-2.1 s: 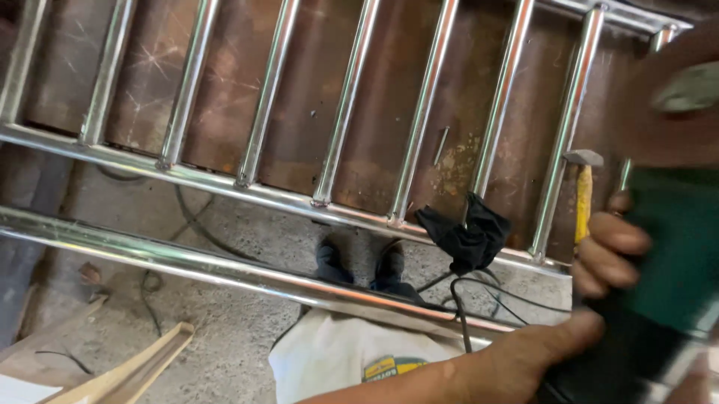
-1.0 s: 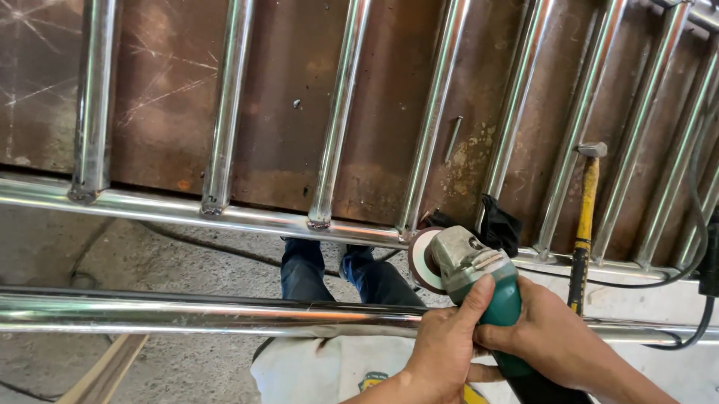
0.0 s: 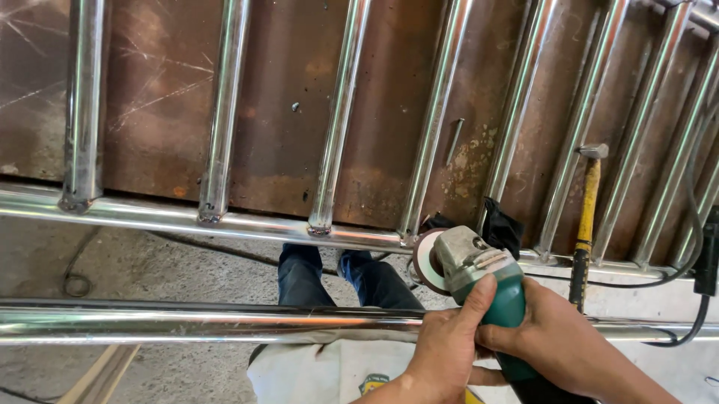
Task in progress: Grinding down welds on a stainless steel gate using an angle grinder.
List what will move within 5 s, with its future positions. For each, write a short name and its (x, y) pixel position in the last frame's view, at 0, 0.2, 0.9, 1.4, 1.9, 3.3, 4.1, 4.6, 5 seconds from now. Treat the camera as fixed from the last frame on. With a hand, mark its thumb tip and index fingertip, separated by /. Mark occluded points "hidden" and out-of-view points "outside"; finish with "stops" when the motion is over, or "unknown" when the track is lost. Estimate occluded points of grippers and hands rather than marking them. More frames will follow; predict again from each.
teal angle grinder: (494, 294) (496, 292) (582, 288) (396, 225) (352, 207) (357, 209) (353, 210) stops
left hand: (483, 281)/(503, 327) (486, 279)/(507, 324) (394, 287)/(396, 238) (369, 257)/(409, 244) (332, 214)/(358, 207) (342, 216)/(360, 214) (332, 218)/(355, 208) (312, 247)/(362, 231) (307, 246)/(363, 234)
right hand: (485, 338)/(497, 319) (487, 335)/(500, 318) (545, 314)/(572, 287) (386, 249)/(418, 221) (347, 232)/(378, 195) (344, 229)/(382, 201) (341, 235)/(382, 205) (365, 240)/(403, 216) (359, 240)/(400, 210)

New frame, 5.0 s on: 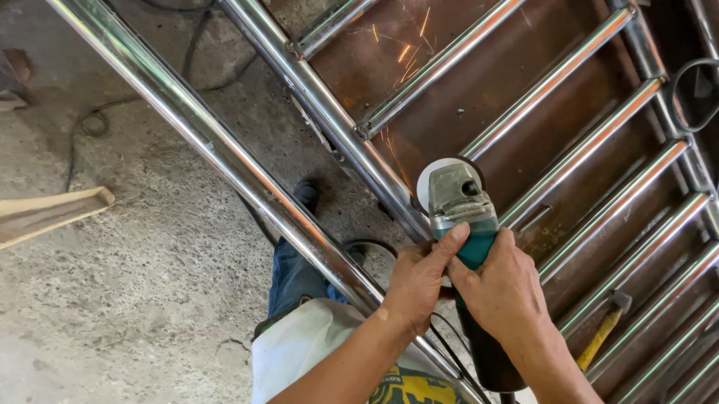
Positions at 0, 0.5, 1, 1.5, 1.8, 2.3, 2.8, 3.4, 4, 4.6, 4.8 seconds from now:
teal angle grinder: (470, 240) (472, 240) (461, 231) (458, 231) (461, 235) (478, 302) (471, 307) (476, 308) (489, 304) (477, 236) (476, 229)
left hand: (455, 234)/(469, 256) (463, 236)/(472, 249) (473, 229)/(456, 232) (473, 230)/(453, 231) (475, 234)/(453, 235) (473, 287)/(480, 316) (471, 288)/(478, 323) (475, 295)/(474, 330) (481, 284)/(488, 321) (481, 238)/(482, 237) (495, 224)/(482, 241)
right hand: (451, 260)/(488, 260) (458, 257)/(486, 246) (441, 251)/(468, 224) (439, 251)/(465, 222) (442, 253)/(467, 229) (463, 315)/(476, 315) (458, 316)/(468, 319) (466, 324)/(477, 328) (475, 321)/(486, 310) (466, 255)/(489, 224) (463, 245)/(483, 221)

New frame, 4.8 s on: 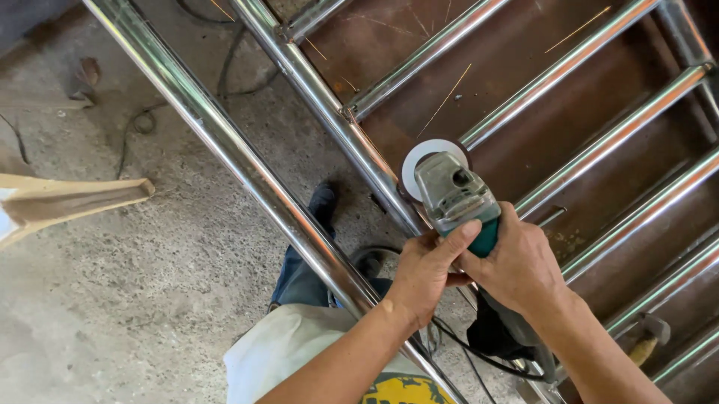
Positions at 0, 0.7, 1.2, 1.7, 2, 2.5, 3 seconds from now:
teal angle grinder: (472, 227) (473, 221) (460, 217) (458, 184) (439, 158) (434, 151) (475, 170)
left hand: (482, 219)/(476, 240) (483, 216)/(471, 232) (467, 216)/(462, 231) (455, 167)/(454, 203) (425, 136)/(436, 179) (419, 131)/(430, 176) (385, 141)/(416, 167)
right hand: (459, 244)/(487, 221) (459, 241)/(488, 215) (446, 239)/(477, 205) (436, 184)/(472, 187) (417, 156)/(458, 166) (413, 154)/(456, 174) (437, 171)/(469, 162)

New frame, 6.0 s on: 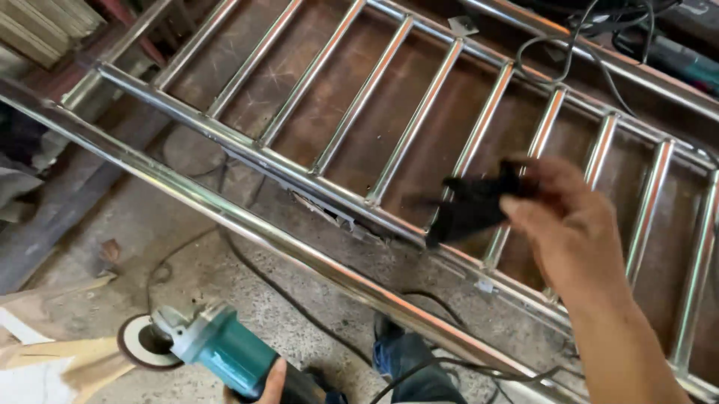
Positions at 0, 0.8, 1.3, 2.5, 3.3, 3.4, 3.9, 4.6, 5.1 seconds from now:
teal angle grinder: (230, 350) (546, 260) (630, 280) (496, 291) (497, 292) (496, 292) (500, 296) (500, 293) (504, 298)
black cloth: (477, 204) (426, 140) stops
left hand: (277, 374)/(253, 358) (575, 336)/(523, 283) (642, 360)/(581, 349) (490, 271)/(503, 301) (489, 269)/(503, 303) (489, 268)/(502, 303) (493, 274)/(506, 308) (490, 271)/(507, 306) (492, 278)/(510, 311)
right hand: (506, 221)/(510, 173) (557, 264)/(529, 234) (618, 297)/(599, 271) (483, 324)/(504, 301) (483, 323)/(507, 303) (484, 322)/(508, 302) (486, 329)/(515, 314) (488, 326)/(521, 313) (492, 334)/(522, 317)

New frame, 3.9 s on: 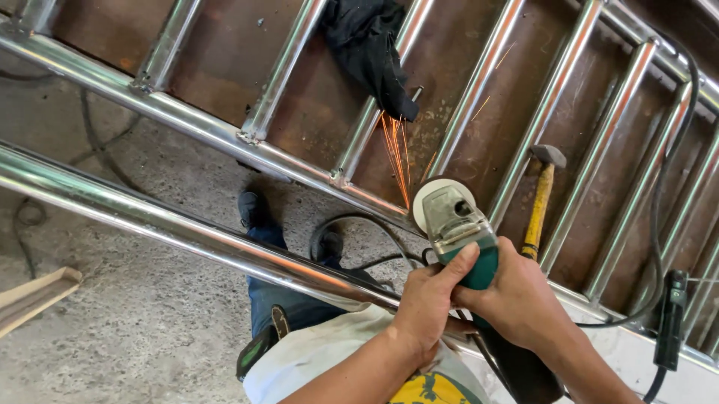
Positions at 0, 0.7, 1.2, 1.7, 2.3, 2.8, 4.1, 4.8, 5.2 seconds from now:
teal angle grinder: (472, 260) (472, 256) (475, 260) (488, 277) (482, 298) (485, 304) (495, 303) (498, 306) (500, 309)
left hand: (467, 249)/(479, 277) (464, 245)/(480, 276) (466, 255)/(483, 278) (484, 264)/(494, 286) (479, 283)/(488, 316) (483, 289)/(491, 329) (478, 279)/(500, 317) (477, 282)/(497, 325) (479, 290)/(501, 327)
right hand: (456, 296)/(484, 268) (458, 291)/(491, 266) (461, 298)/(492, 269) (471, 307)/(489, 274) (471, 337)/(483, 310) (475, 343)/(481, 316) (489, 304)/(489, 312) (490, 307)/(493, 316) (490, 314)/(508, 335)

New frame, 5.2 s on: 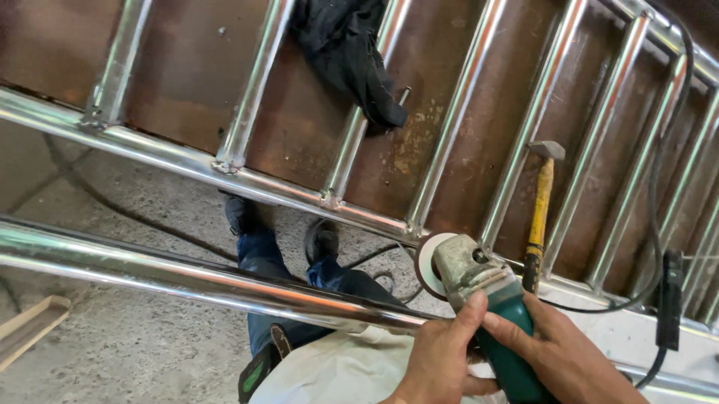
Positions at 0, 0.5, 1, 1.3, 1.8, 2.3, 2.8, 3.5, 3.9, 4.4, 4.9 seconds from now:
teal angle grinder: (497, 312) (488, 303) (473, 297) (469, 293) (456, 291) (458, 291) (464, 292) (535, 273) (457, 249) (260, 217) (174, 195)
black cloth: (348, 58) (348, 58) (348, 58) (348, 58) (348, 58) (348, 58) (348, 58) (307, 83) (280, 147) stops
left hand: (473, 296)/(498, 331) (466, 292)/(493, 326) (461, 288)/(480, 302) (455, 286)/(476, 297) (448, 282)/(470, 296) (450, 281)/(469, 298) (457, 283)/(471, 305) (346, 145)/(329, 123) (356, 271)/(360, 272) (209, 246)/(268, 225) (126, 221)/(179, 197)
right hand: (486, 318)/(506, 336) (482, 313)/(491, 315) (465, 308)/(484, 294) (461, 307)/(484, 288) (449, 303)/(476, 294) (452, 305)/(475, 290) (460, 308)/(477, 288) (499, 275)/(509, 260) (446, 260)/(455, 233) (235, 222)/(269, 210) (142, 193)/(191, 187)

